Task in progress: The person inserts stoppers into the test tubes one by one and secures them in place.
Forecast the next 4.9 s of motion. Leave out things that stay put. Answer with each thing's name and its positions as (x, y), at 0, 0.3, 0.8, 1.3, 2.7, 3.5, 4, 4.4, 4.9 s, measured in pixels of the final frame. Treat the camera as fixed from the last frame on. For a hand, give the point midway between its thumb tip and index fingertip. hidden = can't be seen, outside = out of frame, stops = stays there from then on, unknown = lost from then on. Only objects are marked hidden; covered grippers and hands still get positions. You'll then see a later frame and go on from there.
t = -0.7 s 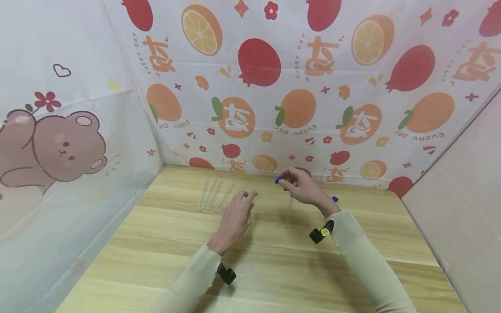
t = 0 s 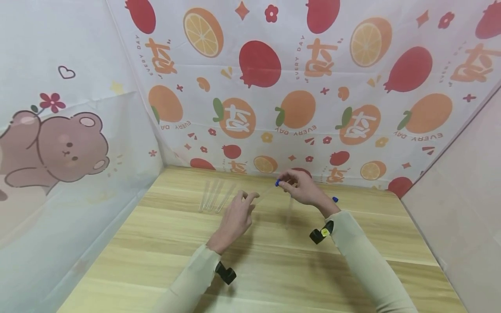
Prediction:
clear test tube: (259, 197) (260, 196) (262, 196) (262, 198) (268, 190) (274, 186) (271, 188) (269, 190) (272, 187)
blue stopper: (277, 183) (278, 183) (279, 184) (278, 186) (281, 174) (284, 167) (279, 169) (274, 171) (278, 169)
left hand: (243, 201) (246, 202) (246, 201) (246, 203) (253, 199) (259, 197) (258, 199) (257, 202) (261, 199)
right hand: (265, 183) (266, 183) (268, 185) (267, 187) (262, 179) (266, 170) (262, 171) stops

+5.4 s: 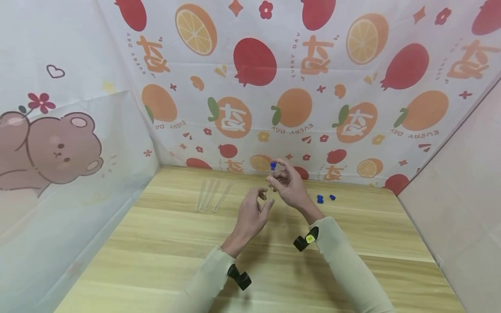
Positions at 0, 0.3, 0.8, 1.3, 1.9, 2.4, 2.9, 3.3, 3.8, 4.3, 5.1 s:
clear test tube: (268, 186) (270, 186) (274, 184) (276, 187) (277, 192) (279, 199) (280, 206) (280, 208) stops
blue stopper: (273, 165) (274, 164) (280, 161) (282, 164) (282, 170) (283, 178) (283, 186) (283, 188) (284, 190) stops
left hand: (258, 197) (259, 198) (256, 202) (258, 204) (261, 206) (263, 211) (264, 215) stops
right hand: (258, 169) (258, 168) (263, 164) (267, 167) (273, 173) (276, 182) (276, 189) (276, 192) (276, 194) (277, 194) (283, 186)

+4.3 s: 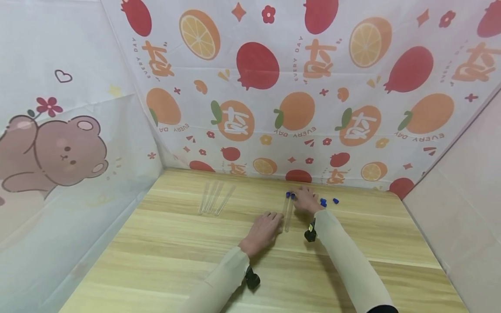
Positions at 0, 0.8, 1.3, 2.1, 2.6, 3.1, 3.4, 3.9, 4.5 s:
left hand: (270, 225) (268, 222) (254, 215) (230, 215) (222, 214) (217, 216) (214, 215) (209, 214) (208, 210)
right hand: (280, 197) (286, 189) (296, 183) (304, 187) (301, 194) (298, 202) stops

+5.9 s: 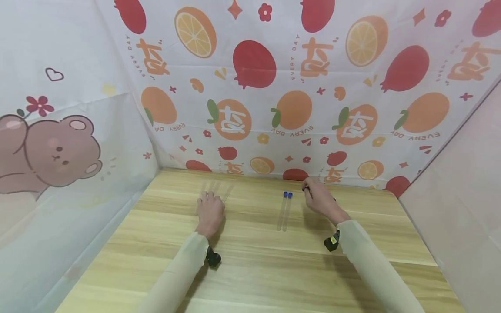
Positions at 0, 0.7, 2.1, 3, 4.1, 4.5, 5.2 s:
clear test tube: (225, 196) (230, 197) (248, 193) (254, 192) (258, 192) stops
blue stopper: (305, 189) (303, 188) (291, 177) (278, 175) (273, 177) stops
left hand: (205, 208) (207, 205) (228, 203) (233, 202) (237, 200) (238, 201) (241, 203)
right hand: (291, 190) (287, 188) (276, 178) (265, 176) (260, 177) stops

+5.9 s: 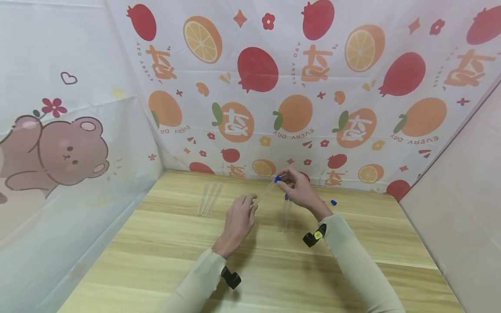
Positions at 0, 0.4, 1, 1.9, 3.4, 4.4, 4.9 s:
clear test tube: (262, 194) (263, 192) (263, 192) (265, 192) (274, 192) (275, 202) (276, 208)
blue stopper: (278, 178) (276, 177) (274, 172) (277, 174) (282, 168) (279, 181) (280, 188)
left hand: (244, 203) (244, 203) (245, 202) (249, 203) (257, 209) (257, 219) (259, 222)
right hand: (264, 180) (261, 181) (256, 179) (259, 180) (266, 172) (270, 187) (274, 193)

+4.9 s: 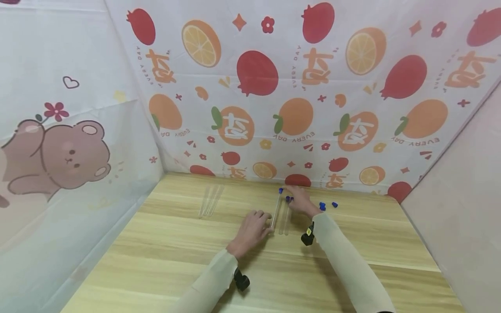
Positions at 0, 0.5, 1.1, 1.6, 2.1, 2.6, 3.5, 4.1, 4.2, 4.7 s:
left hand: (259, 225) (261, 228) (263, 230) (263, 229) (263, 230) (259, 226) (237, 216) (222, 215) (220, 215) (212, 217)
right hand: (275, 196) (273, 200) (276, 202) (276, 201) (278, 199) (281, 191) (300, 181) (315, 188) (316, 189) (323, 199)

